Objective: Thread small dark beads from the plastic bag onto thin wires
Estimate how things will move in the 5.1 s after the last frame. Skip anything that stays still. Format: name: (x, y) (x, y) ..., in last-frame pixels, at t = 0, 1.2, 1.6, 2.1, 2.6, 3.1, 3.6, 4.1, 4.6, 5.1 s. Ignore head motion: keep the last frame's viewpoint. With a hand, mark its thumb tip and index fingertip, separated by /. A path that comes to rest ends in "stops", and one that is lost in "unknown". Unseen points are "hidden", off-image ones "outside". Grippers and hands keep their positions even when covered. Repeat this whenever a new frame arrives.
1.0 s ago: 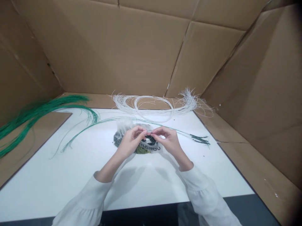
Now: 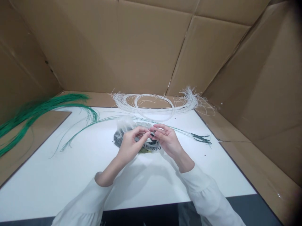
left hand: (149, 133)/(150, 134) (150, 134)/(150, 134) (149, 134)/(150, 134) (149, 134)/(150, 134) (149, 134)/(150, 135) (149, 135)/(150, 137) stops
right hand: (154, 133)/(154, 126) (154, 134)/(154, 127) (154, 134)/(154, 126) (153, 134)/(153, 127) (152, 134)/(152, 127) (152, 135)/(151, 135) (154, 138)/(154, 138) stops

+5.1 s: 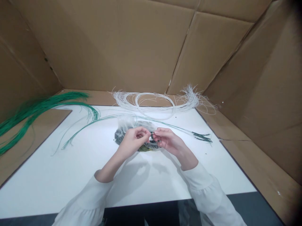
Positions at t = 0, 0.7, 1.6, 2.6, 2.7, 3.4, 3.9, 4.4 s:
right hand: (155, 134)/(155, 135) (155, 130)/(154, 130) (155, 131)/(154, 131) (154, 130)/(153, 129) (154, 130)/(153, 129) (154, 131)/(153, 130) (154, 132)/(153, 132) (154, 133)/(154, 135)

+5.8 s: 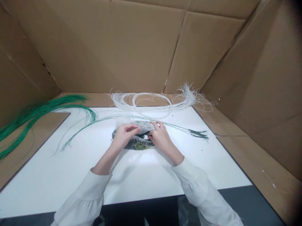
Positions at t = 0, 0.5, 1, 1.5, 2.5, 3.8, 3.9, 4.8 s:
thin wire with dark beads: (141, 128) (142, 127) (146, 130) (147, 129) stops
right hand: (149, 136)/(148, 137) (150, 129)/(149, 127) (154, 126)/(152, 125) (155, 126)/(154, 127) (153, 127)/(155, 131) stops

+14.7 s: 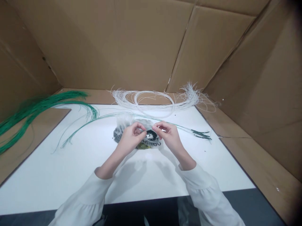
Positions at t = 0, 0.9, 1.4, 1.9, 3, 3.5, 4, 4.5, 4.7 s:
left hand: (147, 132)/(146, 130) (143, 125)/(146, 127) (148, 129)/(148, 129) stops
right hand: (153, 127)/(153, 129) (151, 133)/(149, 136) (154, 128)/(154, 126) (155, 129)/(156, 127) (155, 129)/(155, 126) (155, 128)/(155, 127) (153, 130)/(153, 128) (153, 129)/(155, 127) (155, 127)/(157, 125)

